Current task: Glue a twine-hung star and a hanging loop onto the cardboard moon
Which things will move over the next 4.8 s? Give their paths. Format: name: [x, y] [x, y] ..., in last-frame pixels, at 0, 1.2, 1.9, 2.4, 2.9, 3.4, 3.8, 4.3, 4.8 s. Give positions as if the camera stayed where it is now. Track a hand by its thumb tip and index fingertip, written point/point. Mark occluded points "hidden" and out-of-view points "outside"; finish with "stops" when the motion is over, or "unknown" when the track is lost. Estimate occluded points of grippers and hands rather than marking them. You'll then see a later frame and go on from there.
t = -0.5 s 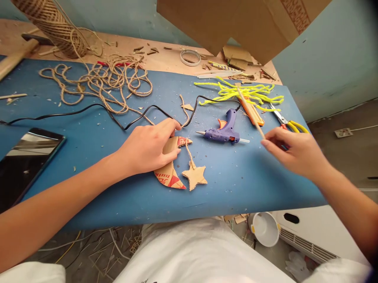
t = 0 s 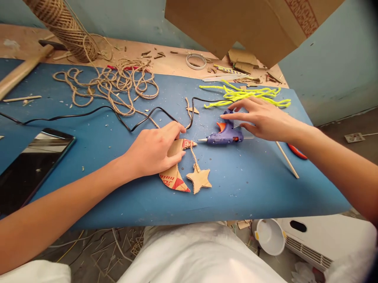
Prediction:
purple hot glue gun: [227, 135] [230, 121] [222, 127] [223, 127] [224, 127] [225, 127] [229, 126] [224, 130] [223, 130]
left hand: [181, 150]/[183, 136] [180, 149]/[180, 125] stops
right hand: [243, 122]/[223, 120] [223, 135]/[224, 133] [222, 139]/[227, 136] [221, 139]/[228, 134] [221, 140]/[229, 135] [221, 141]/[230, 135] [224, 140]/[231, 136] [219, 144]/[227, 138] [220, 143]/[229, 137]

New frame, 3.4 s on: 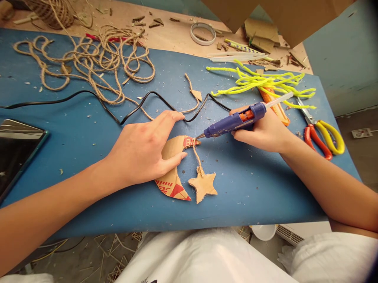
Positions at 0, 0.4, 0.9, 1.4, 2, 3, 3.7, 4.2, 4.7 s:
purple hot glue gun: [236, 121] [242, 121] [235, 125] [234, 125] [235, 125] [255, 116] [239, 144] stops
left hand: [181, 148]/[182, 120] [181, 148]/[182, 119] [181, 148]/[182, 120] [182, 147]/[182, 120] [181, 147]/[181, 121] [181, 147]/[183, 122] [188, 184]/[185, 190] [192, 184]/[179, 186] [189, 176]/[176, 184]
right hand: [230, 138]/[242, 132] [233, 138]/[243, 133] [228, 142]/[238, 135] [229, 141]/[240, 135] [231, 140]/[242, 134] [230, 139]/[238, 131] [231, 158]/[245, 150] [230, 157]/[247, 150] [231, 155]/[248, 149]

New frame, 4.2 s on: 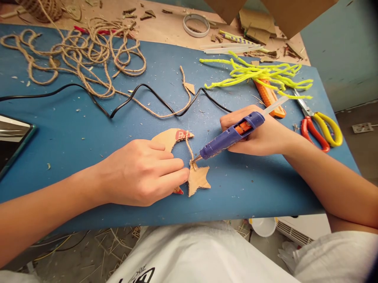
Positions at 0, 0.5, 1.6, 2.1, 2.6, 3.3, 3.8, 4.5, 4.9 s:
purple hot glue gun: [232, 136] [232, 135] [238, 137] [237, 137] [242, 134] [236, 122] [234, 124] [232, 131] [229, 135]
left hand: [184, 176]/[171, 180] [181, 169]/[168, 178] [182, 170]/[168, 179] [183, 169]/[169, 178] [181, 169]/[169, 178] [338, 65]/[306, 70] outside/[309, 71] outside/[289, 79] [359, 86]/[280, 91]
right hand: [224, 149]/[240, 142] [225, 148]/[241, 140] [225, 150]/[242, 143] [226, 144]/[244, 143] [231, 141]/[245, 142] [240, 138]/[246, 133] [245, 138]/[254, 130] [244, 148]/[252, 138] [239, 149]/[249, 141]

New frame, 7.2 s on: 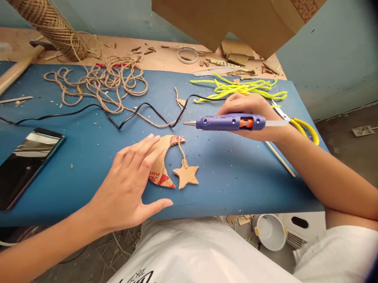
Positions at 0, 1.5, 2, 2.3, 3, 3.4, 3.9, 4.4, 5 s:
cardboard star with twine: [186, 175] [186, 172] [188, 170] stops
left hand: [168, 188]/[167, 147] [164, 181]/[178, 136] [162, 174]/[177, 133] [164, 176]/[177, 133] [163, 172]/[176, 134] [164, 176]/[178, 134] stops
right hand: [217, 128]/[217, 125] [195, 178]/[198, 166] [198, 177]/[203, 167] [195, 182]/[199, 165] [198, 172]/[196, 162] [195, 177]/[196, 162] [196, 175]/[198, 164] [196, 171]/[197, 160] [202, 134]/[201, 141]

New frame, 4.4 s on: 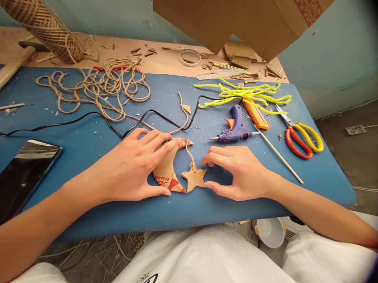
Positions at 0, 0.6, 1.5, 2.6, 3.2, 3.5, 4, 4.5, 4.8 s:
cardboard star with twine: [194, 178] [195, 178] [192, 175] [193, 176] [192, 176] [192, 176] [194, 173] [198, 167] [200, 168]
left hand: [169, 187]/[186, 143] [171, 188]/[184, 144] [171, 184]/[182, 141] [171, 186]/[183, 143] [168, 178]/[182, 139] [169, 179]/[181, 140] [170, 180]/[178, 141] [178, 183]/[178, 142] [182, 161]/[180, 152]
right hand: [205, 182]/[205, 170] [210, 144]/[208, 150] [200, 184]/[206, 172] [202, 178]/[206, 169] [216, 135]/[212, 139] [195, 146]/[189, 150] [199, 143]/[202, 149] [210, 143]/[211, 149] [214, 149]/[212, 152]

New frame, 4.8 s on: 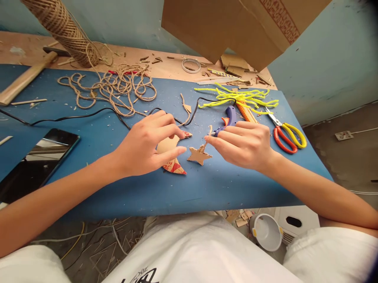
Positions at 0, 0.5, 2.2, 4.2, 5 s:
cardboard star with twine: [199, 155] [199, 153] [204, 152] [202, 165] [207, 182]
red and yellow scissors: [284, 132] [284, 132] [267, 190] [295, 131] [304, 144]
left hand: [185, 147]/[182, 141] [208, 138]/[202, 138] [206, 134]/[204, 141] [203, 151]/[196, 162] [211, 176]/[202, 187]
right hand: [211, 138]/[210, 143] [212, 132]/[213, 139] [263, 206]/[264, 195] [275, 131]/[303, 140] [218, 183]/[220, 179]

